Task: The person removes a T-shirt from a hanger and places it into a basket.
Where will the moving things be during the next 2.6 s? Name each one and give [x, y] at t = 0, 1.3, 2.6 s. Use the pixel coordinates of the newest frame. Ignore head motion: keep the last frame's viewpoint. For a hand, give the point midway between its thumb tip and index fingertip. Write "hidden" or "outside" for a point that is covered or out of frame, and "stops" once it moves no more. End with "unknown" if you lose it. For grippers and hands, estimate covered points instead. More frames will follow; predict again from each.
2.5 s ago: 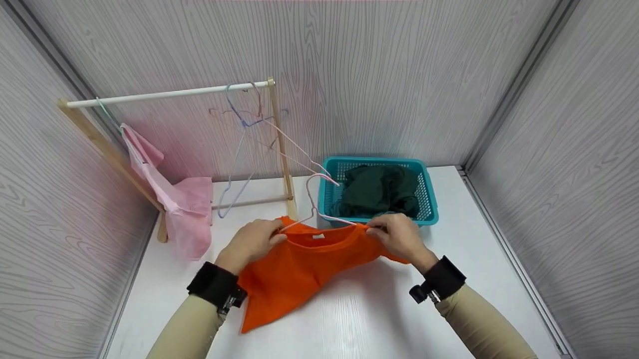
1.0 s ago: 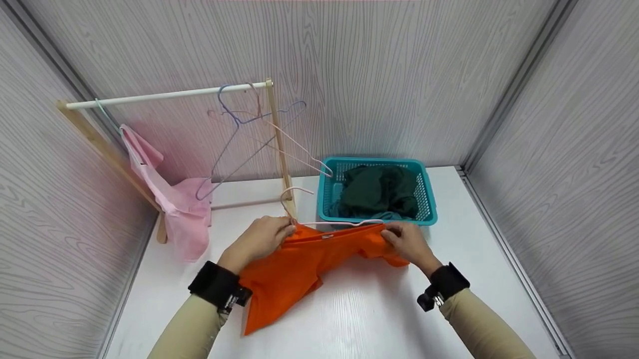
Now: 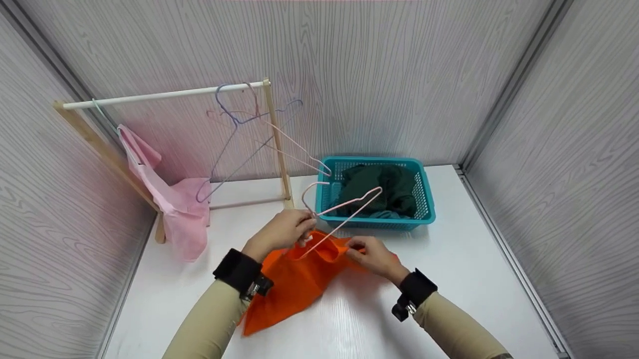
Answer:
orange T-shirt: [302, 275] [326, 270] [309, 272]
pink wire hanger: [329, 219] [310, 228] [182, 225]
left hand: [311, 223] [314, 209] [172, 227]
right hand: [341, 245] [302, 306] [346, 277]

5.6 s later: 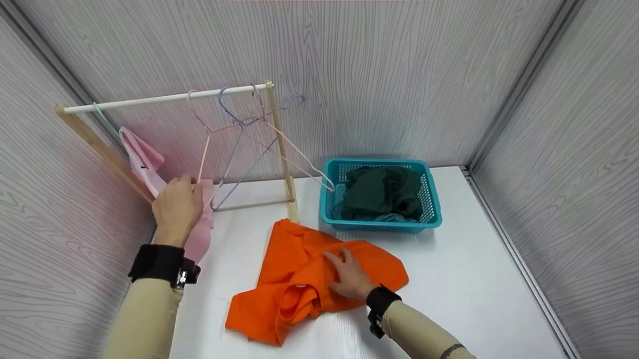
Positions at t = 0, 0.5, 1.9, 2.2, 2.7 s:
orange T-shirt: [310, 275] [308, 278] [350, 293] [362, 274] [377, 176]
left hand: [193, 179] [228, 236] [274, 270] [270, 270] [265, 272]
right hand: [322, 264] [314, 290] [352, 286] [364, 251] [387, 155]

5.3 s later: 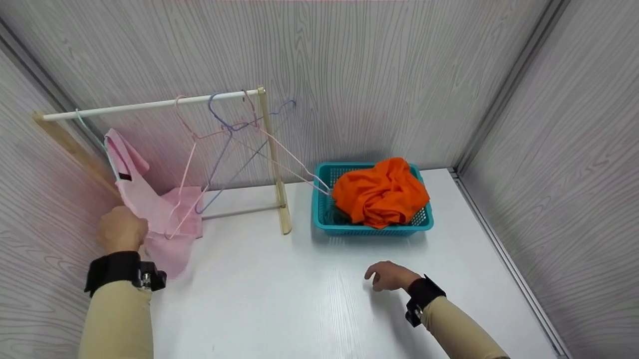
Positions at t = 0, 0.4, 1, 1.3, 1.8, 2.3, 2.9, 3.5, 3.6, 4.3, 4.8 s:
pink T-shirt: [155, 209] [143, 213] [134, 203] [132, 211] [145, 243] [149, 255] [154, 268] [230, 270] [244, 270] [309, 275] [313, 280]
mint green wire hanger: [107, 155] [103, 160] [90, 147] [87, 158] [114, 207] [124, 230] [135, 256] [225, 249] [245, 246] [317, 230] [316, 244]
left hand: [135, 220] [112, 221] [88, 197] [71, 213] [82, 265] unknown
right hand: [367, 280] [367, 281] [365, 283] [363, 285] [359, 290] [358, 293] [356, 293] [345, 262] [342, 253] [358, 234] [352, 243]

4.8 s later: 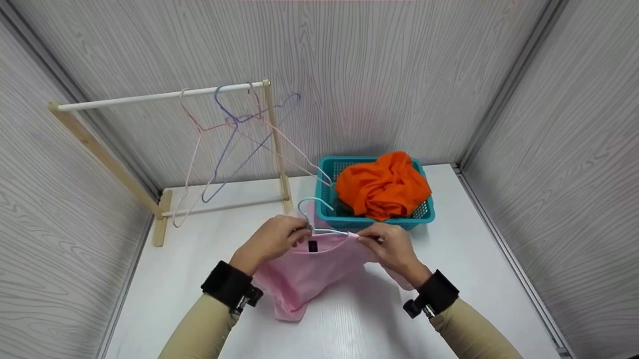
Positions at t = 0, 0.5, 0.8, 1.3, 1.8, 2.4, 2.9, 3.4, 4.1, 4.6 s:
pink T-shirt: [315, 267] [313, 271] [313, 271] [313, 273] [306, 279] [331, 273] [331, 273] [310, 275] stops
mint green wire hanger: [318, 231] [310, 238] [310, 238] [313, 233] [329, 226] [335, 225] [334, 232] [262, 236] [171, 259] hidden
left hand: [304, 230] [287, 238] [286, 240] [291, 236] [312, 228] [323, 229] [323, 229] [252, 229] [156, 252] unknown
right hand: [353, 232] [374, 238] [379, 240] [366, 242] [323, 253] [278, 295] [279, 314] [330, 287] [352, 273] unknown

